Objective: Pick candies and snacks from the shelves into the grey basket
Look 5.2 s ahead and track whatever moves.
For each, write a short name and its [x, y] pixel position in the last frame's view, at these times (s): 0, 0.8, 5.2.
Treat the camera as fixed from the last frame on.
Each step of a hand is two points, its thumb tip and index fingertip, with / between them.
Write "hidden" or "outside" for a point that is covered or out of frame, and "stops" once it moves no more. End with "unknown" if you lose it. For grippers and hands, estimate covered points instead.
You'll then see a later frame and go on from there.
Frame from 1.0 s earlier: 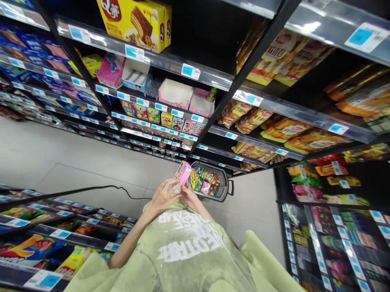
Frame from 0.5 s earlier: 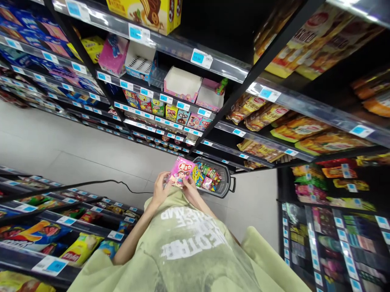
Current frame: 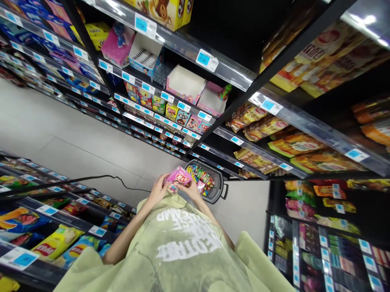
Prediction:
pink snack box with cartoon girl: [179, 178] [205, 163] hidden
left hand: [169, 181]/[170, 175] [197, 165]/[197, 161] [199, 120]/[194, 120]
right hand: [178, 186]/[181, 176] [208, 165]/[208, 158] [194, 172]/[196, 169]

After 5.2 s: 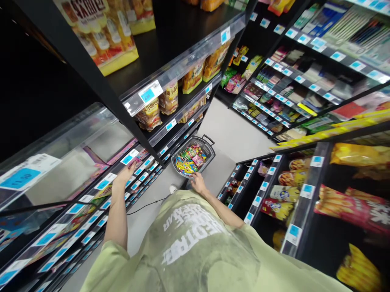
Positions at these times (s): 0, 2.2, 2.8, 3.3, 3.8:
left hand: [136, 162]/[132, 164] [211, 203]/[204, 203] [205, 205]/[194, 198] [202, 205]/[193, 198] [201, 206]/[192, 198]
right hand: [192, 181]/[189, 177] [208, 170]/[206, 169] [204, 164]/[206, 159] [198, 163]/[203, 159] [197, 165]/[200, 163]

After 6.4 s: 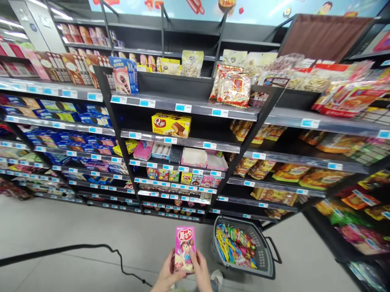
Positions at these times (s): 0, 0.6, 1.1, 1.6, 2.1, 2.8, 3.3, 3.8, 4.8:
pink snack box with cartoon girl: [185, 248] [192, 237] [194, 237] [191, 231] [191, 229] [190, 230] [190, 229] [189, 228] [210, 234]
left hand: [183, 270]/[184, 247] [192, 262]/[192, 244] [187, 251]/[186, 241] [186, 245]/[186, 238] [183, 243]/[185, 239] [184, 243]/[185, 238] [184, 243]/[183, 236] [185, 245]/[182, 237] [195, 264]/[205, 255]
right hand: [191, 249]/[186, 248] [199, 238]/[195, 244] [201, 240]/[196, 243] [198, 243]/[199, 236] [197, 244]/[200, 236] [197, 243]/[199, 236] [197, 242]/[199, 236] [197, 242]/[198, 236] [217, 244]/[205, 238]

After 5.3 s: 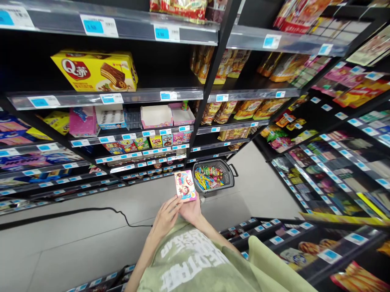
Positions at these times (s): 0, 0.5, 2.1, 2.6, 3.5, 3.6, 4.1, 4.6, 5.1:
pink snack box with cartoon girl: [185, 186] [184, 185] [178, 193] stops
left hand: [176, 211]/[184, 202] [175, 210]/[179, 199] [171, 207]/[169, 212] [170, 207]/[166, 214] [169, 205]/[169, 211] [169, 204]/[169, 208] [168, 203]/[169, 201] [167, 204]/[168, 194] [168, 203]/[170, 196]

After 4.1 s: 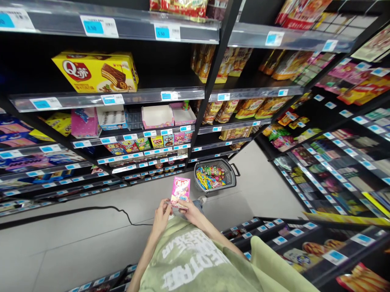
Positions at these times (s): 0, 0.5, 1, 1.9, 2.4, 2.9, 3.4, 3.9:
pink snack box with cartoon girl: [180, 191] [179, 194] [180, 192] [175, 194] [170, 194] [184, 197] stops
left hand: [170, 204]/[171, 201] [169, 204]/[169, 195] [170, 204]/[172, 196] [172, 208]/[177, 196] [166, 204]/[162, 200] [172, 203]/[178, 207] [171, 203]/[176, 208] [172, 204]/[174, 203]
right hand: [178, 202]/[179, 199] [181, 201]/[180, 198] [182, 199]/[180, 198] [176, 200]/[174, 199] [179, 196]/[178, 196] [193, 190]/[192, 192] stops

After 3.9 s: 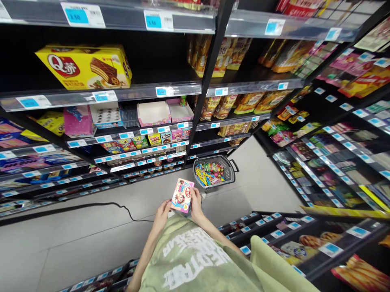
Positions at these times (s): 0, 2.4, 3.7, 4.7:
pink snack box with cartoon girl: [183, 195] [187, 197] [173, 201] hidden
left hand: [170, 202]/[173, 201] [180, 213]/[183, 206] [169, 207]/[169, 200] [177, 150]/[176, 143]
right hand: [191, 188]/[190, 190] [190, 188]/[179, 189] [175, 207]/[176, 197] unknown

